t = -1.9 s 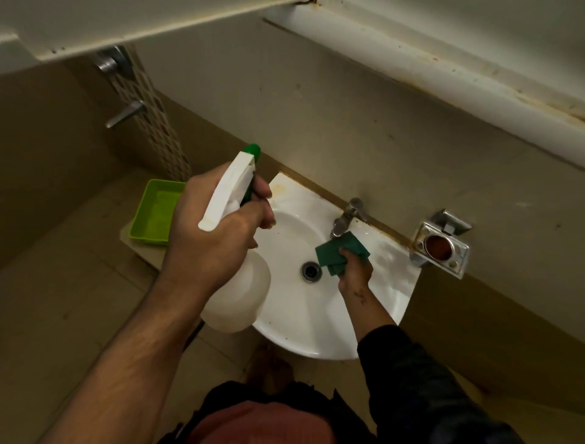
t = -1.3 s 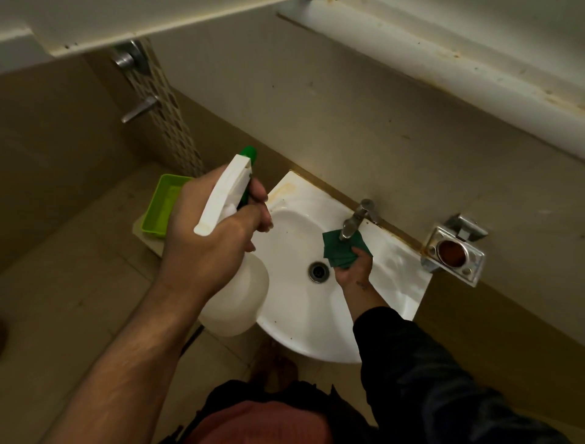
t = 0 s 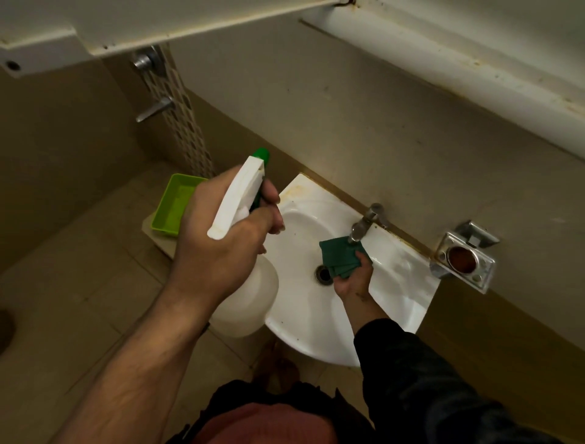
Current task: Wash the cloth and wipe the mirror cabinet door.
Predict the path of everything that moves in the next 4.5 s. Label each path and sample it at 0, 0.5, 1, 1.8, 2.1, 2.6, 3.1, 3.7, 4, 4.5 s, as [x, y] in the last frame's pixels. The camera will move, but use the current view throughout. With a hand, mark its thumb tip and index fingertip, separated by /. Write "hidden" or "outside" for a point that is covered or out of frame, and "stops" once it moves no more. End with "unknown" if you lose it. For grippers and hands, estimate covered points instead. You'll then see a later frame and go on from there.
white spray bottle with green nozzle: [243, 265] [241, 265] [249, 269] [252, 270] [254, 269] [259, 276] [261, 277] [264, 276] [265, 276] [253, 269]
green cleaning cloth: [342, 256] [352, 282] [348, 263] [339, 251] [340, 249] [346, 250] [379, 247] [385, 232] [368, 228] [339, 229]
left hand: [273, 208]/[281, 200] [272, 208]/[281, 200] [283, 211]/[291, 203] [284, 214]/[292, 206] [284, 213]/[292, 208] [290, 226]/[296, 218] [290, 230]/[295, 221] [290, 228]/[296, 219] [289, 227]/[297, 218] [279, 208]/[287, 200]
right hand: [356, 253]/[349, 248] [357, 264]/[352, 264] [333, 267]/[339, 257] [327, 244]/[329, 259] [324, 234]/[329, 257] [330, 250]/[331, 258] [368, 242]/[362, 250] [380, 228]/[377, 227] [362, 225]/[359, 232] [342, 204]/[348, 213]

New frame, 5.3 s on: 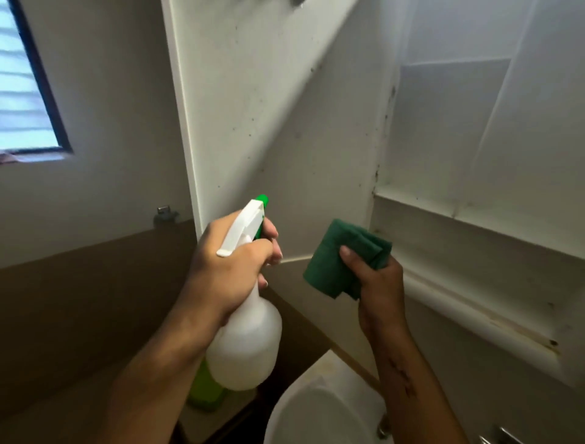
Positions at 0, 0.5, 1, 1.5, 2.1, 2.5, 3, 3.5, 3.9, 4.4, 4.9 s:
white spray bottle with green nozzle: [245, 313] [201, 271] [275, 253] [215, 240] [178, 223] [210, 211] [238, 218] [204, 233] [174, 240] [164, 231] [196, 186]
green cleaning cloth: [344, 257] [369, 165] [401, 170] [366, 135] [259, 111] [257, 165] [337, 178] [321, 200] [236, 200] [235, 178] [398, 51]
left hand: [269, 251]/[277, 241] [207, 194]/[220, 192] [301, 184]/[314, 189] [243, 173]/[251, 159] [203, 157]/[212, 138] [222, 146]/[236, 128] [248, 157]/[267, 144] [219, 169]/[232, 153] [188, 166]/[206, 145] [183, 148]/[197, 126] [201, 107]/[218, 87]
right hand: [344, 251]/[352, 238] [369, 152]/[379, 146] [411, 164]/[417, 156] [348, 149]/[382, 131] [236, 125]/[244, 91] [243, 189]/[225, 183] [334, 191]/[317, 179] [308, 224]/[322, 183] [203, 220]/[206, 179] [250, 179]/[224, 158] [410, 45]/[408, 33]

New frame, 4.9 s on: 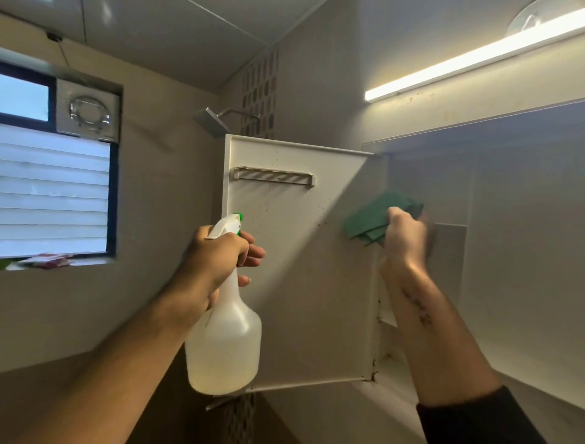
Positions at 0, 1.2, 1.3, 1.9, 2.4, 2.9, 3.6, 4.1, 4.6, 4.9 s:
white spray bottle with green nozzle: [225, 317] [251, 290] [236, 287] [193, 271] [188, 268] [207, 265] [199, 252] [232, 246] [284, 250] [294, 246]
green cleaning cloth: [379, 217] [372, 216] [362, 219] [305, 212] [256, 210] [265, 239] [338, 211] [388, 188] [405, 193] [401, 178]
left hand: [237, 258]/[251, 244] [273, 230]/[284, 226] [258, 227]/[268, 221] [213, 218]/[227, 207] [206, 217]/[222, 206] [223, 218]/[238, 206] [216, 199]/[230, 187] [254, 188]/[262, 185] [308, 205]/[320, 202] [319, 201]/[330, 203]
right hand: [387, 216]/[385, 206] [360, 215]/[380, 199] [347, 216]/[369, 200] [286, 211]/[309, 189] [234, 210]/[251, 184] [267, 261]/[246, 249] [345, 216]/[329, 208] [399, 183]/[387, 174] [406, 188]/[400, 169] [404, 171]/[403, 159]

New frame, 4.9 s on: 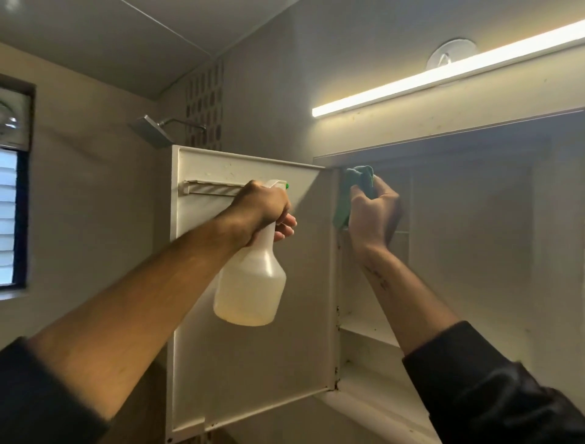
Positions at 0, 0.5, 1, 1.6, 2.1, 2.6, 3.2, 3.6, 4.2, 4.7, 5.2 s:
white spray bottle with green nozzle: [255, 264] [164, 255] [138, 258] [120, 264] [166, 253] [146, 265] [165, 271] [206, 287] [363, 305] [520, 250] [504, 356]
green cleaning cloth: [354, 191] [311, 176] [219, 164] [238, 178] [306, 198] [266, 221] [221, 246] [276, 268] [578, 258] outside outside
left hand: [279, 215]/[289, 217] [191, 202]/[210, 193] [162, 205]/[183, 195] [145, 211]/[167, 200] [186, 203]/[204, 194] [169, 212]/[189, 202] [187, 223]/[205, 209] [228, 237]/[243, 227] [383, 251]/[399, 241] [542, 169]/[564, 167] [521, 273]/[525, 269]
right hand: [356, 184]/[354, 173] [302, 184]/[316, 166] [214, 168]/[205, 156] [246, 184]/[228, 175] [311, 208]/[302, 190] [249, 227]/[268, 201] [200, 262]/[187, 245] [282, 270]/[265, 265] outside outside outside

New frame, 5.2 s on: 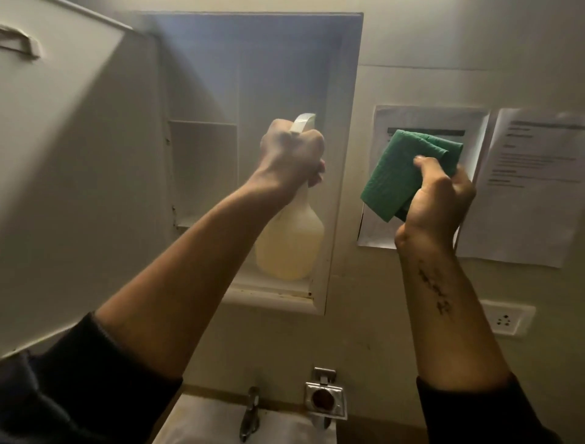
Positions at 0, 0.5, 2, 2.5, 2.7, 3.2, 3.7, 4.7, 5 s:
white spray bottle with green nozzle: [292, 212] [285, 297] [235, 193] [228, 225] [232, 234] [234, 275] [218, 291] [127, 308] [142, 307]
green cleaning cloth: [408, 172] [381, 212] outside [331, 113] [326, 156] [321, 257] [310, 307] [210, 296] [215, 292]
left hand: [306, 147]/[310, 146] [309, 238]/[315, 237] [252, 133]/[262, 119] [234, 174]/[246, 160] [240, 188]/[251, 174] [243, 227]/[252, 215] [230, 246]/[239, 233] [142, 254]/[152, 241] [155, 253]/[167, 238]
right hand: [420, 157]/[422, 153] [390, 200]/[388, 199] outside [330, 126]/[320, 106] [322, 165]/[318, 148] [313, 266]/[311, 247] [304, 319]/[305, 295] [178, 319]/[200, 285] [189, 319]/[198, 287]

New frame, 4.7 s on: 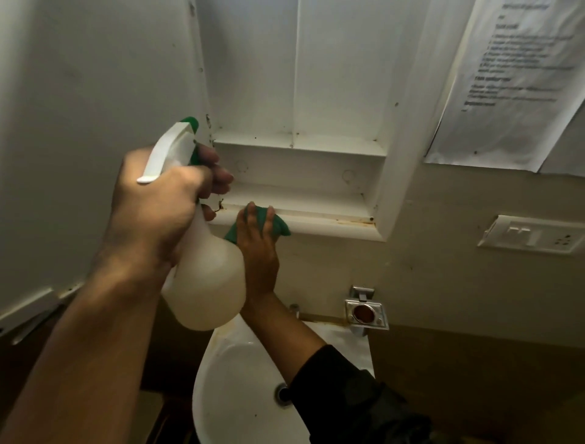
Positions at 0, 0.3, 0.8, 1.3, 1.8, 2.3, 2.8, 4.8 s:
white spray bottle with green nozzle: [199, 244] [224, 243] [286, 193] [223, 16] outside outside outside outside
green cleaning cloth: [258, 224] [265, 220] [335, 213] outside outside outside outside hidden
left hand: [203, 176]/[215, 158] [225, 174]/[242, 153] [291, 111]/[316, 81] outside outside outside outside outside
right hand: [227, 249]/[245, 212] [241, 249]/[246, 215] [341, 213]/[329, 206] outside outside outside unknown

